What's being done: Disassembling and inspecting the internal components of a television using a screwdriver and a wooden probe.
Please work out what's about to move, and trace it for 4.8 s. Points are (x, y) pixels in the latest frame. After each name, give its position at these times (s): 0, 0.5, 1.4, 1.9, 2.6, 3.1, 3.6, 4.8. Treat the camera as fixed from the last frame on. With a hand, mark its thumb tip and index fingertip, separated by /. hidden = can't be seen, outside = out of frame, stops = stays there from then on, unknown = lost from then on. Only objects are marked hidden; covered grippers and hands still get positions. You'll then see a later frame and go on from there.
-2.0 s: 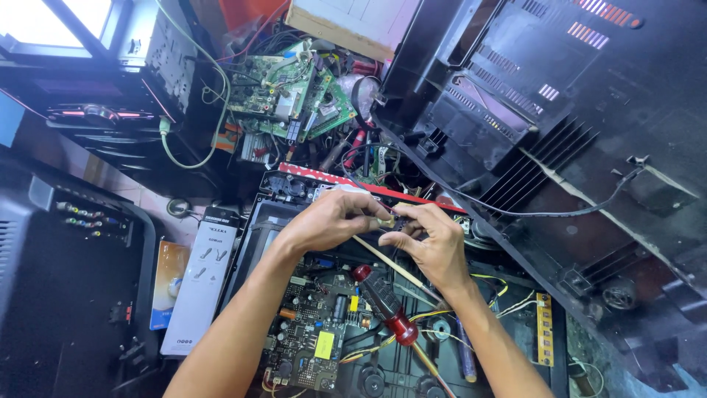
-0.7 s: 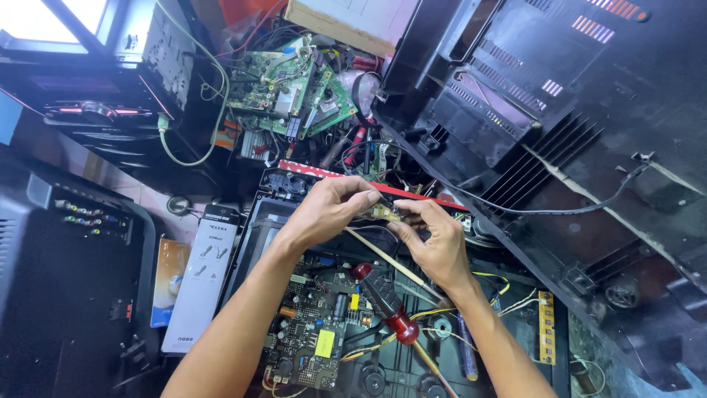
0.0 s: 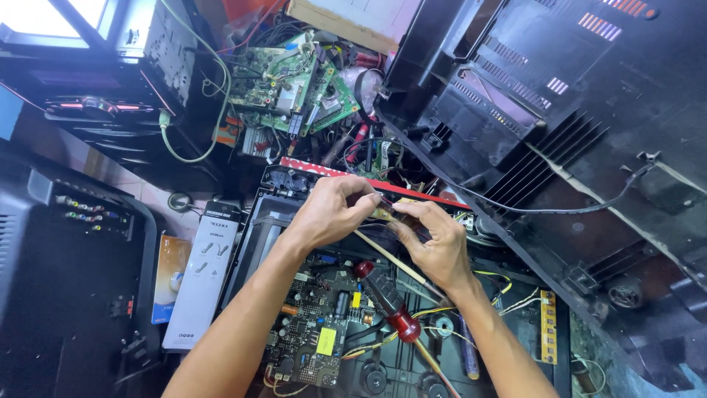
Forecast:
small green and tan circuit board: (383, 214) (388, 209) (386, 213) (388, 213) (396, 213) stops
small black switch component: (386, 203) (365, 176) (383, 201) (389, 204) hidden hidden hidden hidden
left hand: (376, 196)/(380, 202) (357, 170)/(365, 177) (370, 195)/(374, 199) (379, 198)/(377, 203) (387, 214)/(391, 201) (388, 207)/(391, 201) (386, 211)/(389, 203) (387, 213)/(389, 203)
right hand: (390, 219)/(392, 207) (394, 218)/(403, 192) (392, 221)/(400, 202) (394, 217)/(399, 208) (396, 215)/(400, 207) (396, 218)/(403, 197) (394, 218)/(400, 204) (394, 218)/(397, 205)

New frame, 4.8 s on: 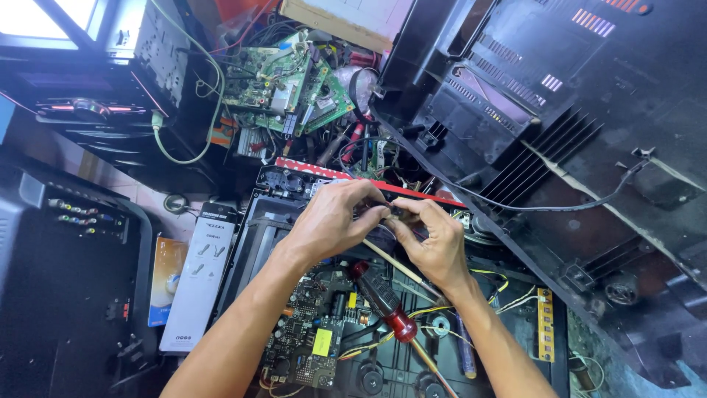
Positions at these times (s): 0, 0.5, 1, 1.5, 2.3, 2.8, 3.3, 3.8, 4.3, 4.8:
small black switch component: hidden hidden (393, 205) (392, 207) hidden hidden hidden hidden (380, 192) (389, 202)
left hand: (382, 212)/(385, 202) (382, 209)/(386, 203) (379, 209)/(384, 207) (380, 205)/(385, 202) (380, 213)/(380, 203) (380, 223)/(383, 204) (381, 213)/(382, 202) (379, 206)/(382, 194) (374, 195)/(384, 188) (378, 199)/(385, 199)

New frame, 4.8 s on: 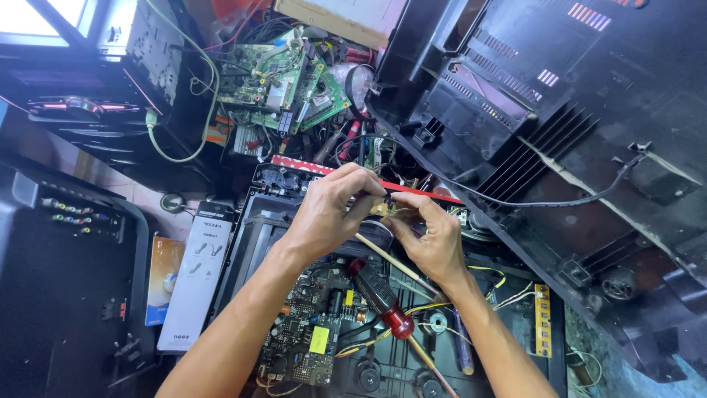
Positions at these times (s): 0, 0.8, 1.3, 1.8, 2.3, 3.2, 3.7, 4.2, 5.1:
left hand: (375, 196)/(381, 196) (378, 201)/(390, 194) (377, 199)/(387, 192) (379, 206)/(388, 197) (378, 210)/(386, 201) (382, 205)/(389, 198) (378, 205)/(385, 200) stops
right hand: (383, 218)/(392, 195) (389, 214)/(397, 191) (389, 215)/(398, 192) (388, 217)/(398, 195) (389, 215)/(397, 196) (393, 213)/(401, 192) (390, 213)/(398, 194) (395, 214)/(407, 182) (395, 210)/(397, 202)

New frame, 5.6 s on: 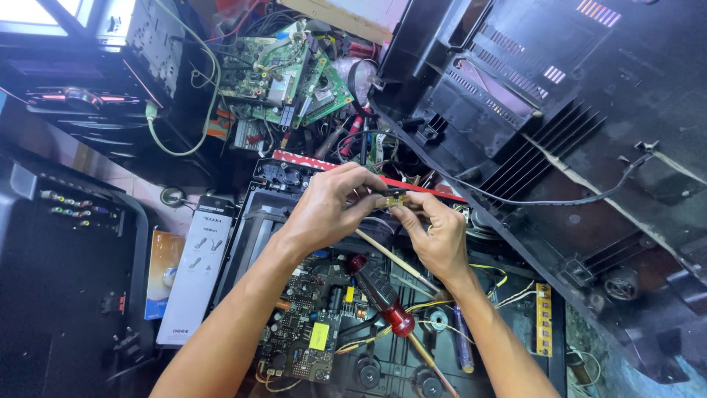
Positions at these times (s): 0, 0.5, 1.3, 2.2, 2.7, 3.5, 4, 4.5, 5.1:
small green and tan circuit board: (393, 201) (395, 201) (394, 203) (394, 203) (395, 204) (391, 199) (387, 189) (387, 189) (386, 198)

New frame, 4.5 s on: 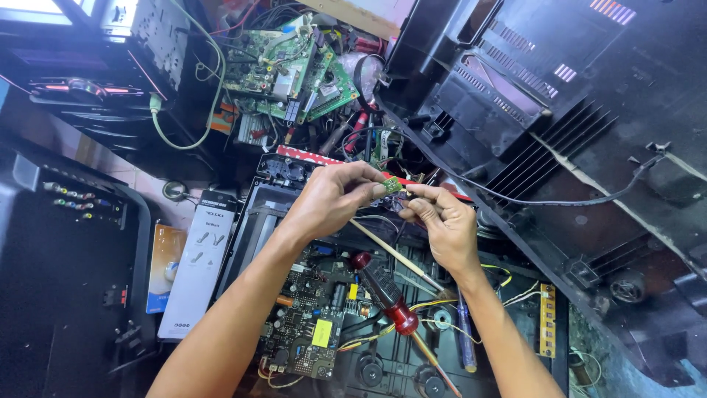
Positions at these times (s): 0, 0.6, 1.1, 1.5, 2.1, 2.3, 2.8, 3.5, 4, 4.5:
small green and tan circuit board: (392, 186) (391, 195) (390, 197) (387, 195) (393, 201) stops
left hand: (377, 189)/(384, 187) (380, 189)/(388, 189) (380, 189)/(387, 189) (375, 193)/(381, 189) (377, 198)/(384, 198) (381, 200)/(386, 199) (383, 204)/(388, 203) (381, 200)/(387, 201) stops
right hand: (411, 198)/(406, 188) (403, 206)/(404, 190) (402, 208)/(406, 194) (410, 203)/(413, 183) (408, 204)/(410, 189) (402, 209)/(404, 186) (397, 211)/(399, 187) (406, 207)/(398, 185) (407, 207)/(397, 185) (396, 214)/(397, 186)

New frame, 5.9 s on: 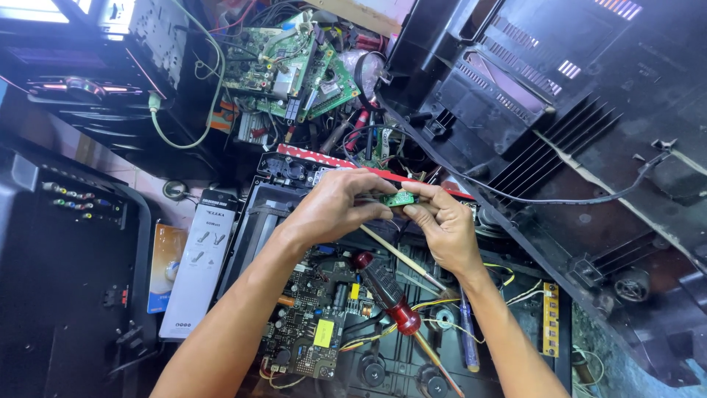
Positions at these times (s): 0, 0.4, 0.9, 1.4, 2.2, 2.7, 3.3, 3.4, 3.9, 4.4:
left hand: (390, 213)/(394, 192) (391, 214)/(399, 193) (388, 195)/(399, 192) (389, 199)/(401, 192) (388, 195)/(397, 195) (387, 197)/(397, 196) (391, 201)/(397, 196) stops

